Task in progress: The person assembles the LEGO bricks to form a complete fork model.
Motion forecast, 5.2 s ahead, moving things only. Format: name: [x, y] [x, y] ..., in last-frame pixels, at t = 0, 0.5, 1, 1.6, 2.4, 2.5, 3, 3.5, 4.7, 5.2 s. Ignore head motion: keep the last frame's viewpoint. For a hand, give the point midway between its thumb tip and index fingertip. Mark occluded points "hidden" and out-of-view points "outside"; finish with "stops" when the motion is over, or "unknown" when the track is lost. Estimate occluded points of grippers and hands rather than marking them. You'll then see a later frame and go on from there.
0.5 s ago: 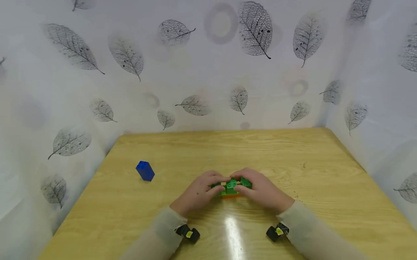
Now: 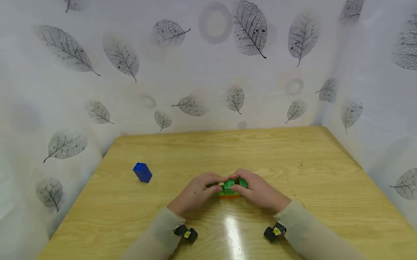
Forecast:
tall blue LEGO brick: [143, 173] [143, 173] [143, 173] [143, 173] [146, 173] [148, 174] [168, 181] [195, 186] [226, 195] [226, 195]
green and orange LEGO fork head: [229, 189] [229, 188] [229, 188] [229, 188] [228, 188] [228, 188] [232, 182] [232, 180] [230, 176] [227, 177]
left hand: [225, 184] [220, 181] [171, 160] [140, 159] [143, 167] [146, 168] [167, 176] [196, 182] [216, 171] [213, 175]
right hand: [229, 184] [229, 184] [229, 185] [229, 184] [230, 184] [230, 183] [233, 177] [235, 174] stops

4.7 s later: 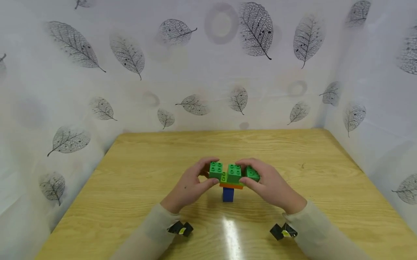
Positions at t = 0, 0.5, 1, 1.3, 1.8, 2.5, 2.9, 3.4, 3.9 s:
tall blue LEGO brick: [228, 194] [228, 194] [228, 194] [228, 194] [228, 194] [230, 195] [230, 200] [230, 208] [228, 208]
left hand: [219, 170] [216, 174] stops

